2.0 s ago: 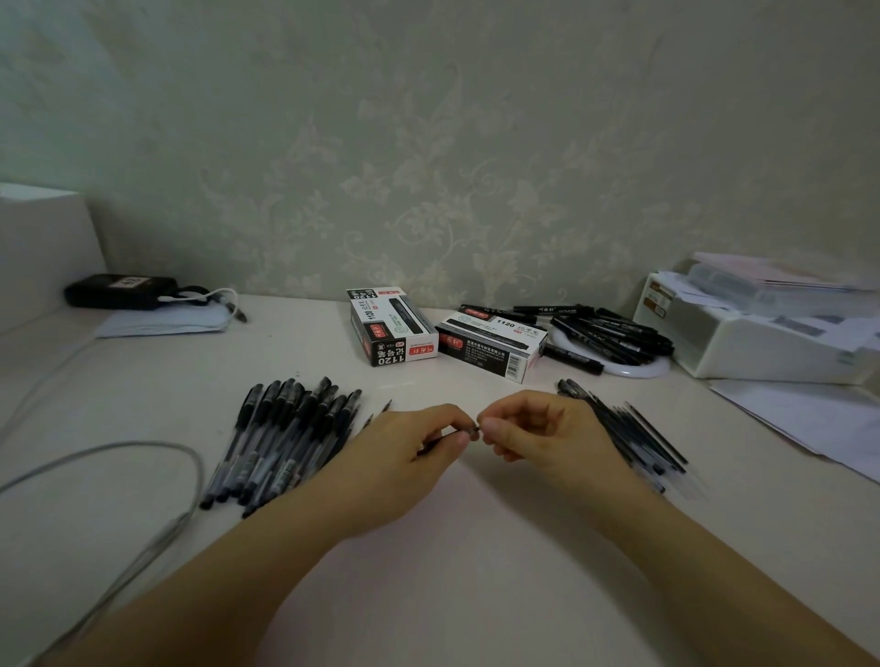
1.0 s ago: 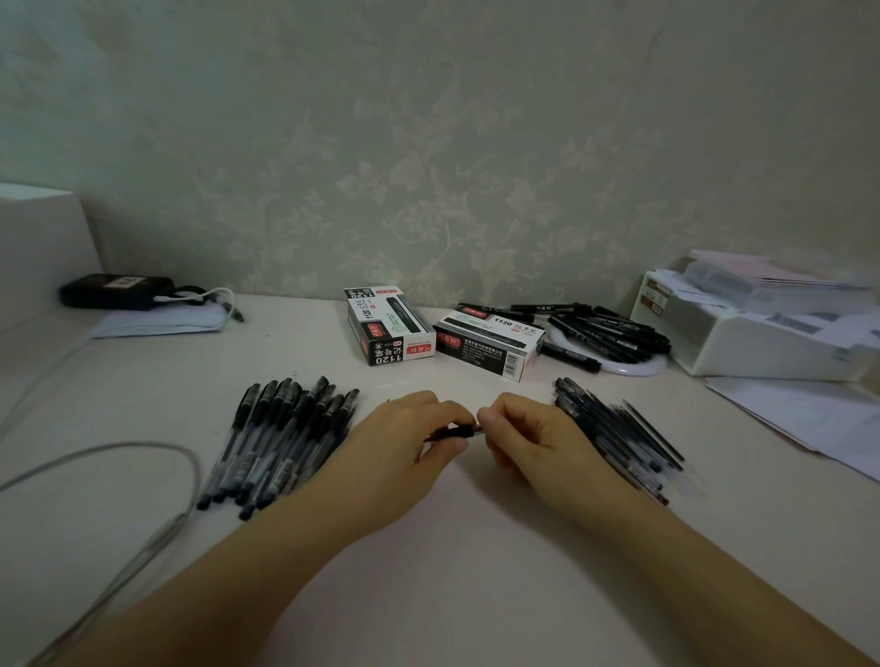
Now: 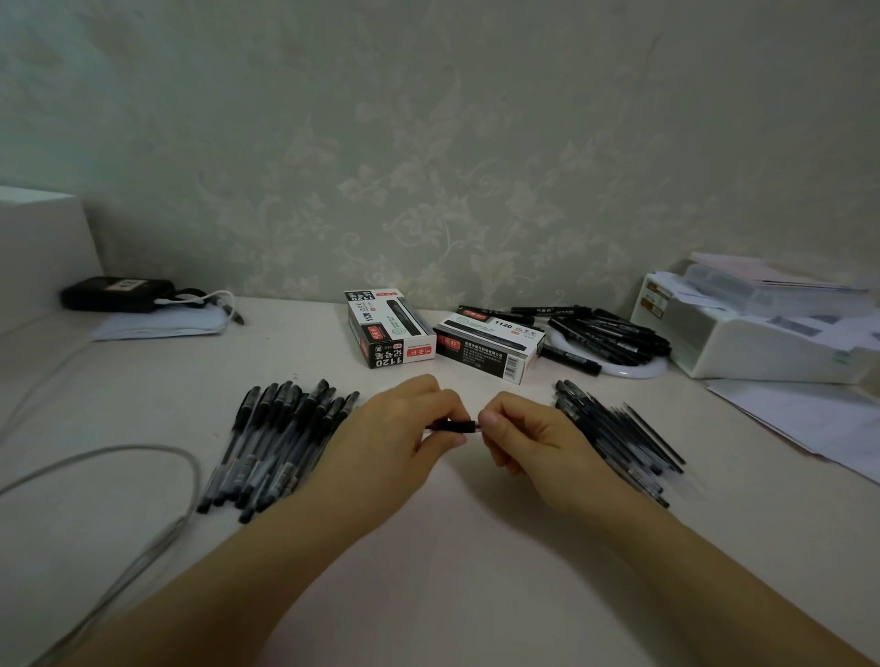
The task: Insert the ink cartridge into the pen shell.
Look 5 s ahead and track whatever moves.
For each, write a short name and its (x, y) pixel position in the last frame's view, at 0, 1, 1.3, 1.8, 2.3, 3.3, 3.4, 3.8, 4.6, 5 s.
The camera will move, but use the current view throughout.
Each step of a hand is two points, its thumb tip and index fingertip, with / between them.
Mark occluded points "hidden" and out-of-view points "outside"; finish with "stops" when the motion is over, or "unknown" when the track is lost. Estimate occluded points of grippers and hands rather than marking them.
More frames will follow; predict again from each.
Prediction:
clear gel pen with black grip: (450, 425) (431, 429) (437, 435) (458, 435) (425, 390) (321, 384) hidden hidden hidden hidden
pen cap with black clip: hidden (475, 425) (477, 433) (466, 436) (449, 377) hidden hidden hidden hidden hidden
clear gel pen with black grip: hidden hidden hidden hidden hidden hidden (564, 424) (553, 428) (459, 435) (441, 431)
left hand: (469, 428)/(470, 423) (447, 423)/(452, 420) (455, 430)/(462, 423) (461, 424)/(469, 429) (428, 386)/(428, 380) (329, 377)/(316, 371) (366, 380)/(362, 368) (435, 424)/(439, 430) (465, 435)/(467, 447) (477, 420)/(473, 433)
right hand: (480, 413)/(486, 445) (484, 424)/(475, 426) (472, 430)/(461, 430) (472, 433)/(463, 434) (483, 404)/(479, 376) (520, 411)/(519, 393) (541, 416)/(549, 403) (553, 419)/(563, 413) (469, 427)/(461, 437) (474, 415)/(471, 425)

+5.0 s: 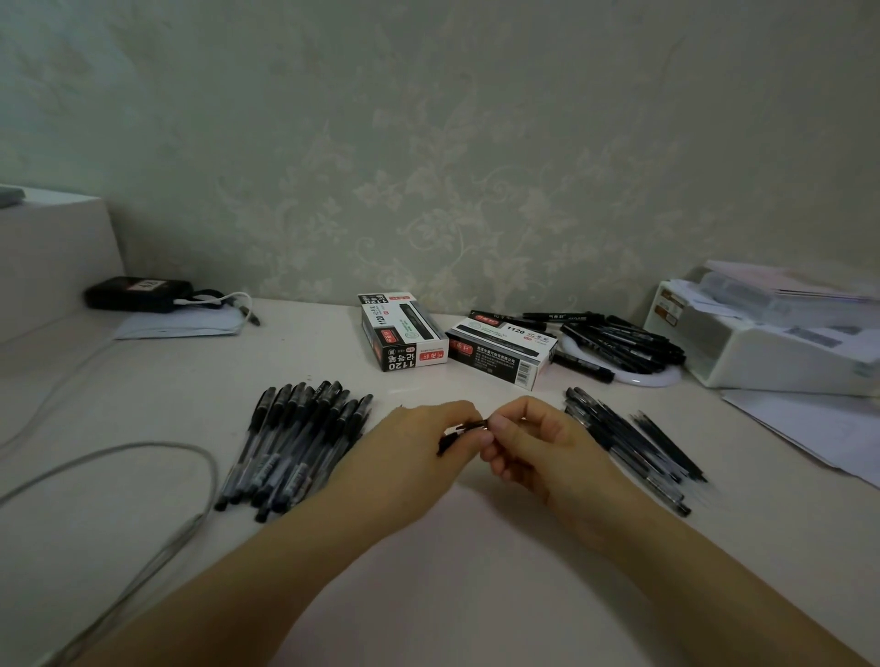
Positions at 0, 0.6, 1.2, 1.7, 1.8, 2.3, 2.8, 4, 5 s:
clear gel pen with black grip: (454, 436) (446, 435) (463, 438) (464, 435) (463, 435) (463, 433) (467, 433) (463, 428) (411, 421)
pen cap with black clip: (478, 424) (500, 443) hidden hidden hidden hidden hidden hidden (514, 442)
silver pen nose cone: hidden (467, 425) (487, 438) (486, 436) (485, 436) (484, 434) (492, 428) (501, 463) (501, 463)
thin black ink cartridge: hidden hidden hidden hidden hidden hidden hidden (485, 418) (632, 419)
left hand: (490, 425)/(486, 439) (454, 431)/(448, 432) (483, 437)/(480, 439) (479, 434)/(483, 437) (479, 434)/(483, 437) (478, 432)/(482, 435) (481, 431)/(490, 429) (475, 420)/(510, 402) (425, 415)/(425, 402)
right hand: (487, 420)/(484, 430) (513, 443)/(512, 442) (487, 425)/(484, 443) (484, 428)/(482, 444) (486, 441)/(482, 436) (482, 435)/(480, 418) (495, 422)/(491, 422) (494, 417)/(488, 417) (620, 411)/(620, 420)

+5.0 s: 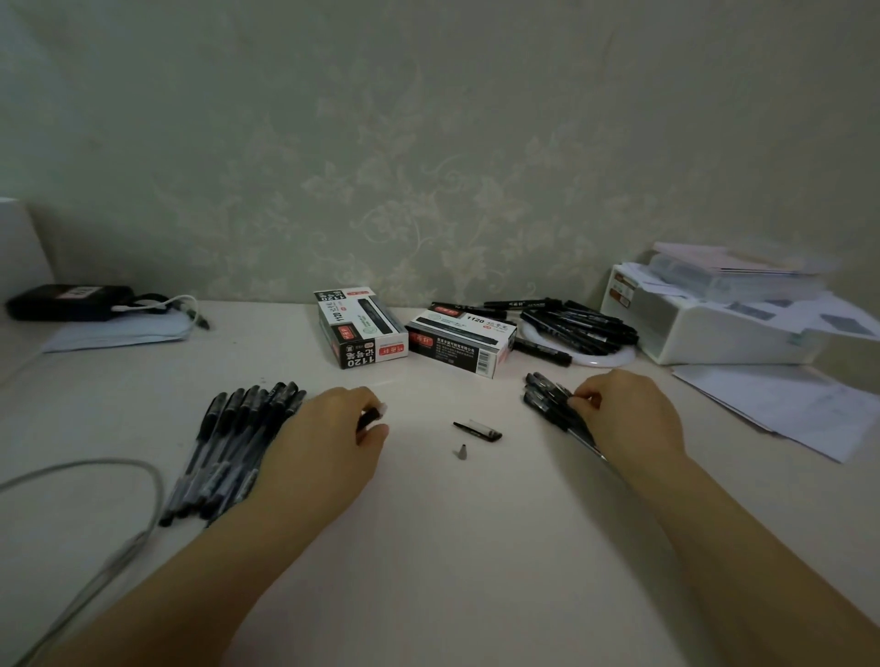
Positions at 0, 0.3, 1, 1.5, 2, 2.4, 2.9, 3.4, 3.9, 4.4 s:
clear gel pen with black grip: (369, 417) (337, 418) hidden hidden (409, 388) (415, 461) (385, 424) (397, 411) (405, 421) (408, 414)
thin black ink cartridge: (338, 426) (338, 426) (356, 408) (372, 398) (437, 382) (518, 379) (487, 384) (487, 382) (479, 388) (431, 399)
thin black ink cartridge: hidden hidden hidden hidden (378, 498) (383, 552) hidden hidden hidden hidden
left hand: (384, 409)/(383, 396) (354, 420)/(335, 414) (342, 404)/(339, 398) (349, 397)/(343, 396) (428, 389)/(420, 384) (459, 514)/(418, 473) (412, 425)/(392, 422) (429, 399)/(428, 412) (437, 409)/(436, 420) (433, 411)/(435, 404)
right hand: (577, 393)/(578, 401) (559, 385)/(563, 389) (470, 412)/(460, 411) (466, 416)/(456, 418) (446, 398)/(441, 396) (537, 352)/(516, 372) (497, 377)/(483, 381) (503, 368)/(488, 375) (484, 377)/(468, 384) (448, 456)/(449, 451)

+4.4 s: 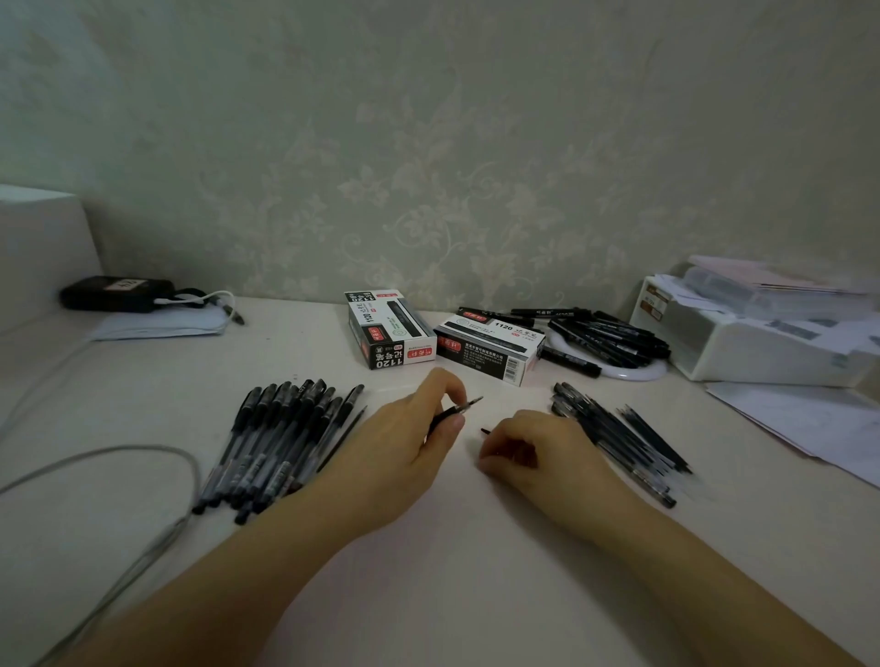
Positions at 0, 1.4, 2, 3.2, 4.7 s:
clear gel pen with black grip: (440, 418) (453, 434) (458, 438) (436, 428) (448, 440)
pen cap with black clip: (485, 432) hidden hidden (485, 437) (466, 444)
left hand: (465, 417)/(468, 410) (473, 437)/(475, 433) (478, 441)/(478, 436) (455, 424)/(458, 424) (468, 432)/(470, 437)
right hand: (476, 463)/(478, 458) (475, 430)/(477, 437) (488, 411)/(493, 459) (497, 431)/(493, 430) (474, 443)/(466, 434)

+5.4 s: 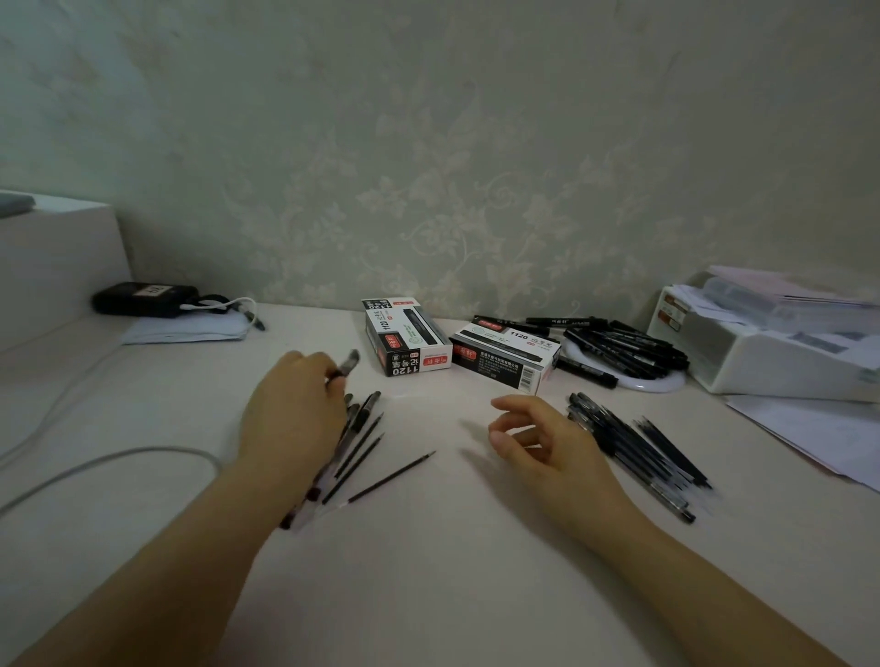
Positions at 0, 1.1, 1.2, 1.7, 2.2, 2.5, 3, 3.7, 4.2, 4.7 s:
clear gel pen with black grip: hidden hidden (572, 432) (517, 484) (469, 443) (469, 436) (454, 438) (478, 443) stops
pen cap with black clip: hidden hidden hidden (524, 410) (501, 421) (486, 429) (496, 437) hidden hidden hidden
silver pen nose cone: hidden hidden hidden hidden hidden hidden (477, 429) (493, 442) stops
left hand: (335, 369)/(330, 373) (449, 427)/(451, 419) (449, 429)/(453, 427) (488, 440)/(481, 454) (487, 441)/(475, 459) (495, 432)/(479, 447) (463, 440)/(456, 436) (483, 434)/(489, 437) (485, 443)/(490, 451) (485, 444)/(492, 448)
right hand: (494, 436)/(489, 405) (574, 425)/(585, 413) (575, 426)/(585, 419) (516, 413)/(510, 437) (486, 437)/(483, 442) (495, 428)/(492, 433) (503, 453)/(506, 456) (493, 437)/(491, 445) stops

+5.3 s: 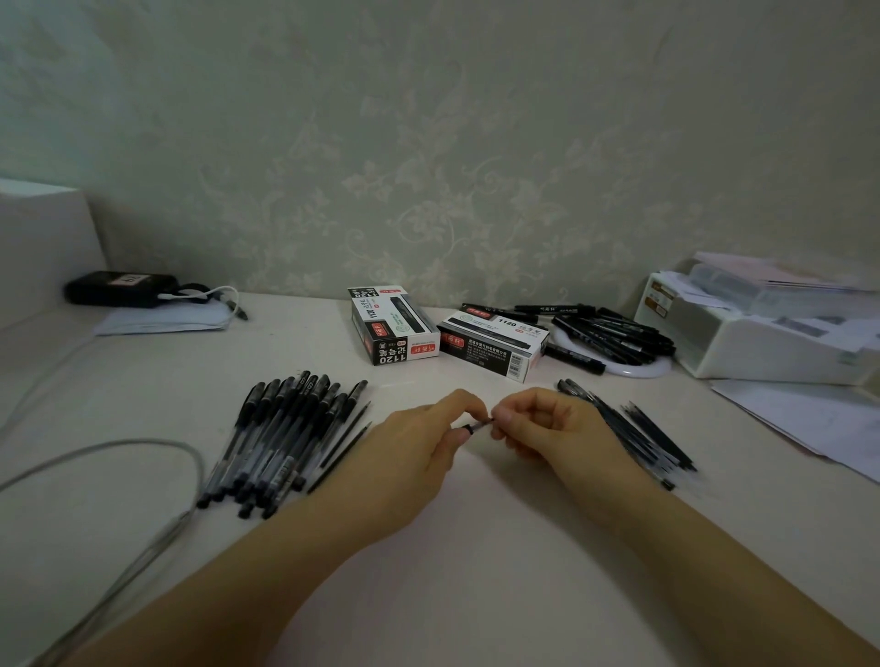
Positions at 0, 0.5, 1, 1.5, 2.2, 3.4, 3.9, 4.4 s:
thin black ink cartridge: hidden hidden hidden hidden (411, 440) (533, 387) (527, 395) (477, 413)
clear gel pen with black grip: (466, 429) (457, 424) (470, 423) (436, 413) (387, 420) (445, 433) (449, 429) (442, 433)
silver pen nose cone: (494, 419) (496, 429) (500, 439) (503, 451) stops
thin black ink cartridge: (481, 424) (479, 412) (506, 400) (574, 403) hidden hidden hidden hidden
left hand: (467, 427)/(488, 416) (455, 417)/(489, 408) (474, 419)/(503, 383) (448, 405)/(462, 381) (411, 435)/(384, 436) (476, 414)/(489, 421) (478, 413)/(491, 420) (477, 416)/(484, 415)
right hand: (495, 414)/(491, 416) (485, 450)/(488, 444) (513, 385)/(495, 395) (585, 406)/(570, 412) (539, 402)/(529, 395) (579, 364)/(555, 376) (575, 367)/(554, 381) (491, 399)/(474, 407)

